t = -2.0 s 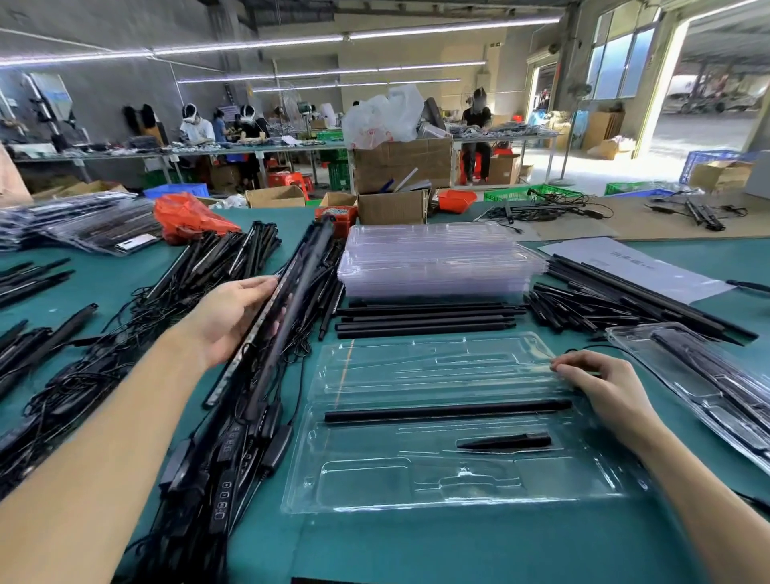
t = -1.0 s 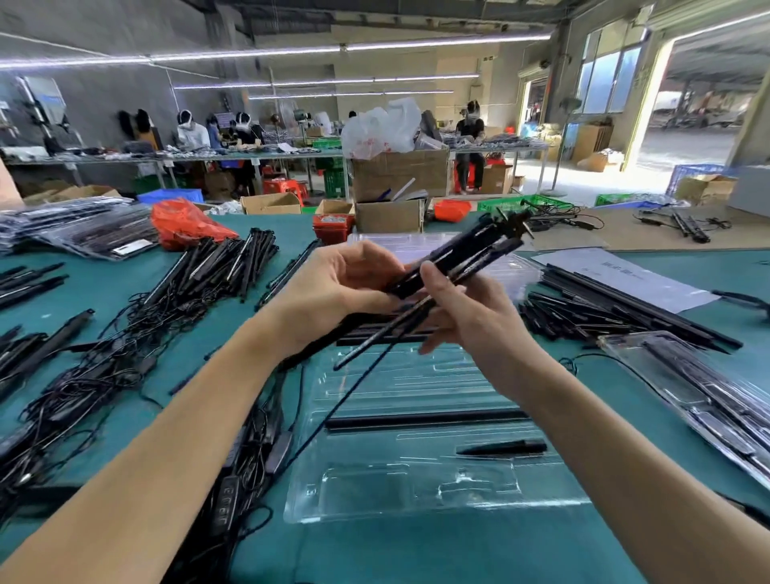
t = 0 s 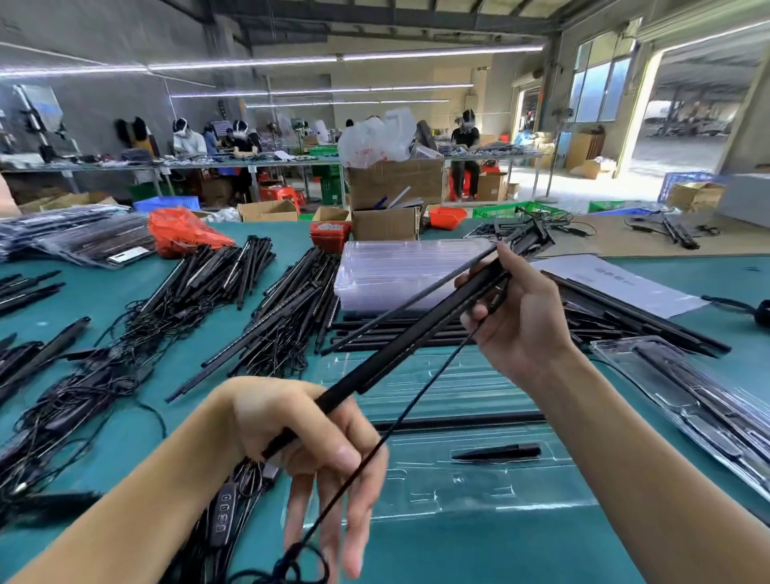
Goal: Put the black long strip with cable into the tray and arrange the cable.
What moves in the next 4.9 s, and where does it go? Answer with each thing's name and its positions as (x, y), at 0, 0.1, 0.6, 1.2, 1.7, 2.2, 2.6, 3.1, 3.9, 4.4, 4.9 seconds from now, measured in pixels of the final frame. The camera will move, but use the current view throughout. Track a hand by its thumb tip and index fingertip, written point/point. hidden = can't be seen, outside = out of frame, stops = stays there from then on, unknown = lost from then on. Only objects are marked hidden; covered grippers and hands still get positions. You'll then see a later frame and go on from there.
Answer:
black folding light strip with cable: (409, 337) (422, 339) (442, 350) (395, 320) (405, 325) (394, 311) (392, 247) (390, 283) (394, 351) (430, 399) (419, 391)
left hand: (367, 481)/(355, 512) (393, 449)/(380, 467) (471, 376)/(456, 364) (435, 282)/(431, 287) (432, 283)/(435, 284) (385, 280)/(396, 293) (368, 244)/(379, 250) (372, 296)/(366, 264) (367, 312)/(377, 308) (352, 262)/(373, 301) (318, 289)/(316, 309)
right hand: (491, 244)/(477, 272) (496, 254)/(482, 277) (458, 282)/(448, 304) (304, 500)/(296, 445) (324, 485)/(330, 494) (373, 350)/(351, 357) (483, 237)/(470, 251) (512, 328)/(509, 346) (636, 242)/(629, 255) (629, 285)/(608, 323) (619, 216)/(596, 239)

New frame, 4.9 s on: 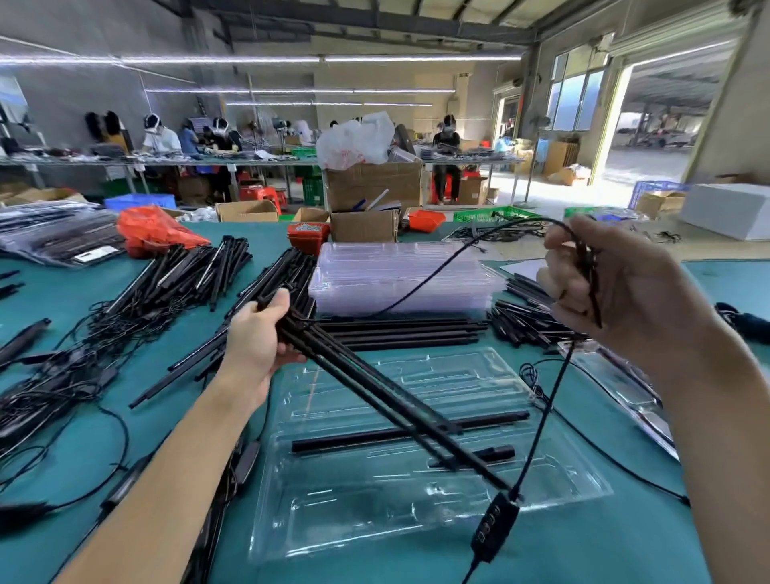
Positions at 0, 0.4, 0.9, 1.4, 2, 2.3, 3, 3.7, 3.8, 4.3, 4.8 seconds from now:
black folding light strip with cable: (383, 391) (382, 393) (407, 435) (412, 424) (404, 425) (405, 424) (409, 423) (413, 423) (414, 424) (405, 427) (416, 426)
left hand: (287, 290)/(284, 311) (288, 372)/(281, 379) (305, 409)/(307, 425) (328, 403)/(316, 409) (345, 413)/(341, 378) (370, 422)/(350, 377) (394, 416)/(365, 367) (394, 411)/(360, 362) (393, 407)/(360, 360) (446, 523)/(422, 516) (371, 373)/(382, 384)
right hand: (569, 221)/(547, 243) (535, 281)/(520, 298) (511, 361)/(505, 378) (525, 362)/(517, 382) (501, 372)/(513, 400) (495, 374)/(514, 402) (486, 390)/(505, 400) (473, 287)/(486, 306) (467, 275)/(481, 292) (485, 285)/(486, 295) (507, 343)/(493, 355)

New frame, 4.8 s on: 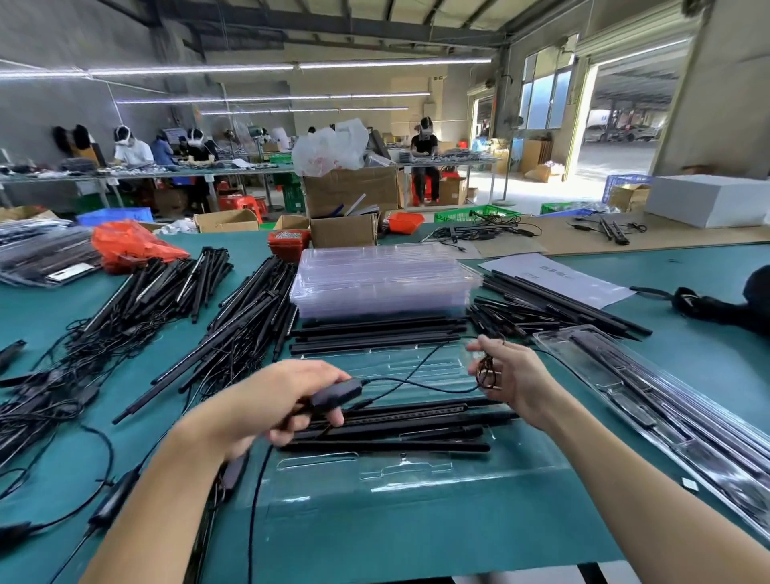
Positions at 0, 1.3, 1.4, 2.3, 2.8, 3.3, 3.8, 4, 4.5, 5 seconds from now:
left hand: (343, 373)/(355, 383) (402, 487)/(408, 481) (408, 476)/(400, 486) (397, 412)/(397, 402) (393, 414)/(385, 407) (375, 403)/(372, 404) (357, 397)/(354, 393) (359, 394)/(355, 392) (370, 399)/(366, 395) (372, 395)/(368, 397)
right hand: (475, 337)/(465, 350) (489, 331)/(483, 327) (480, 342)/(470, 321) (409, 404)/(412, 391) (402, 414)/(409, 401) (413, 396)/(415, 393) (419, 380)/(418, 383) (392, 400)/(403, 399) (407, 403)/(422, 400) (410, 386)/(420, 383)

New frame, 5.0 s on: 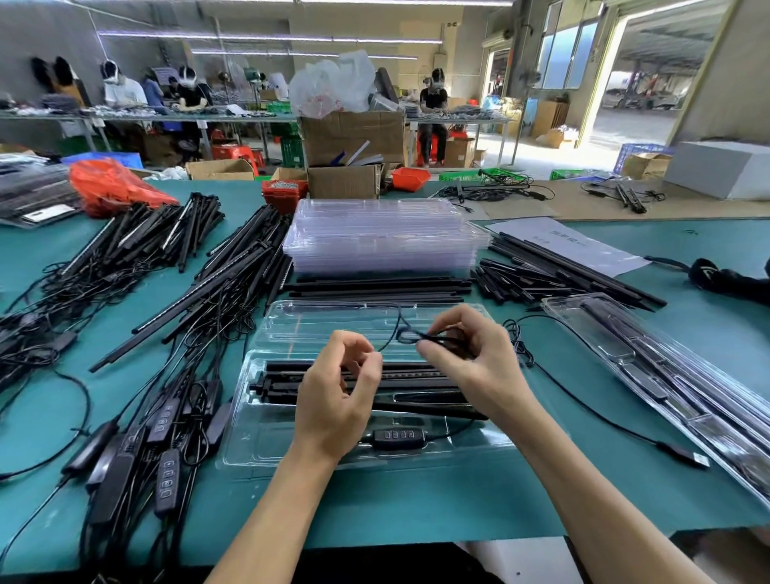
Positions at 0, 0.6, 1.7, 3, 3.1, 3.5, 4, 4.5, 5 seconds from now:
left hand: (376, 351)/(371, 354) (371, 361)/(348, 340) (349, 360)/(342, 336) (350, 365)/(341, 333) (351, 365)/(341, 333) (351, 366)/(339, 336) (356, 363)/(343, 337) (357, 370)/(343, 338) (353, 372)/(342, 337)
right hand: (418, 344)/(429, 341) (540, 287)/(507, 297) (523, 308)/(490, 311) (450, 401)/(497, 415) (459, 391)/(503, 414) (566, 319)/(529, 350) (541, 315)/(505, 334) (498, 339)/(481, 369) (457, 399)/(488, 413)

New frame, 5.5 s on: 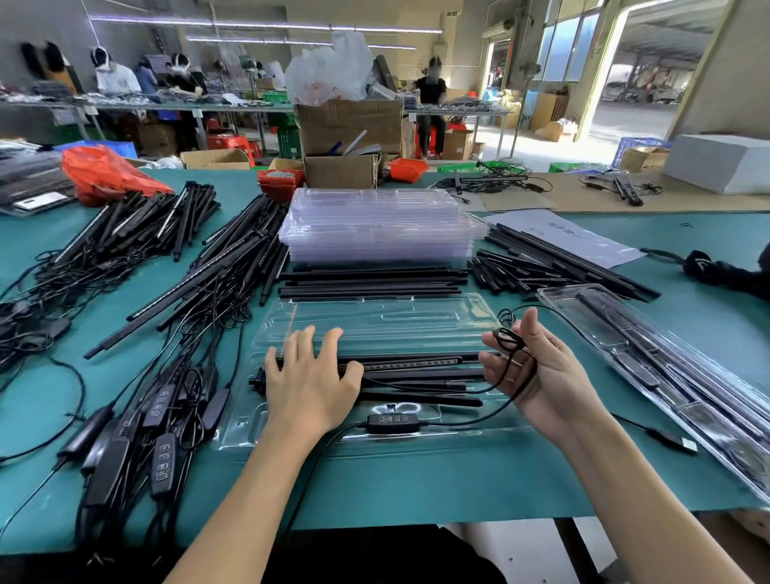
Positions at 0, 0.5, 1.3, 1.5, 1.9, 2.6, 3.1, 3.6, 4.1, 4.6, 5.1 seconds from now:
left hand: (350, 359)/(337, 325) (342, 347)/(337, 324) (341, 352)/(336, 324) (339, 353)/(336, 325) (339, 353)/(337, 323) (340, 353)/(338, 325) (339, 358)/(338, 325) (345, 375)/(388, 384) (346, 376)/(399, 381) (367, 359)/(389, 346) (383, 364)/(371, 330)
right hand: (529, 311)/(510, 328) (544, 310)/(528, 315) (461, 341)/(447, 376) (443, 382)/(458, 385) (447, 379)/(492, 398) (485, 357)/(522, 394) (467, 366)/(495, 389) (452, 382)/(500, 396) (441, 381)/(498, 396) (459, 377)/(487, 393) (459, 421)/(472, 389)

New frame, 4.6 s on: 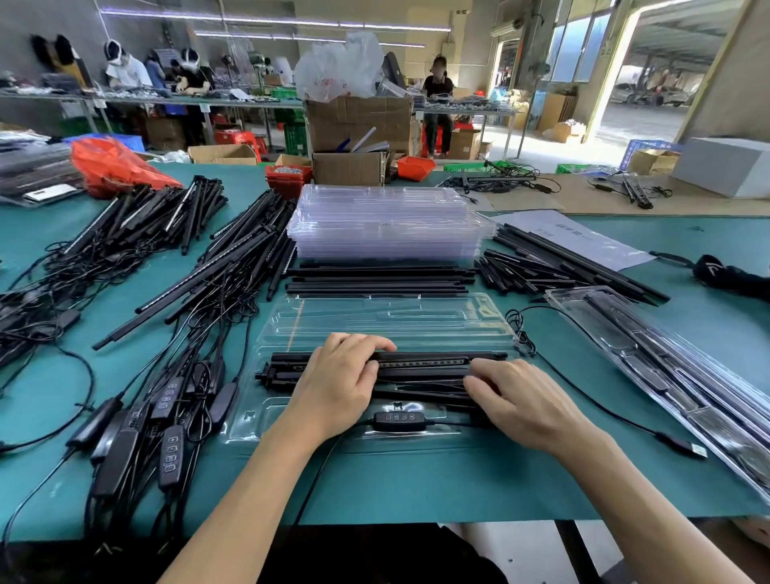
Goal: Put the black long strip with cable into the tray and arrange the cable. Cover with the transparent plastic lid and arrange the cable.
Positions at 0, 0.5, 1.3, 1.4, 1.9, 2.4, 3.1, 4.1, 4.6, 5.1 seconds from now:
clear plastic clamshell tray with hinged lid: (390, 365) (390, 365) (390, 365) (390, 365) (388, 363) (385, 352) (394, 348) (400, 362) (399, 362) (389, 362)
left hand: (373, 357)/(395, 344) (389, 362)/(378, 327) (298, 318)/(274, 305) (278, 322)/(256, 314) (287, 326)/(259, 332) (268, 330)/(251, 297) (250, 265)/(269, 274) (376, 351)/(367, 318) (383, 355)/(367, 321) (381, 361)/(360, 321)
right hand: (466, 377)/(495, 394) (465, 421)/(478, 389) (459, 418)/(490, 400) (460, 419)/(491, 405) (461, 418)/(492, 406) (461, 416)/(497, 412) (459, 404)/(494, 396) (474, 361)/(472, 373) (473, 390)/(510, 349) (522, 353)/(520, 354)

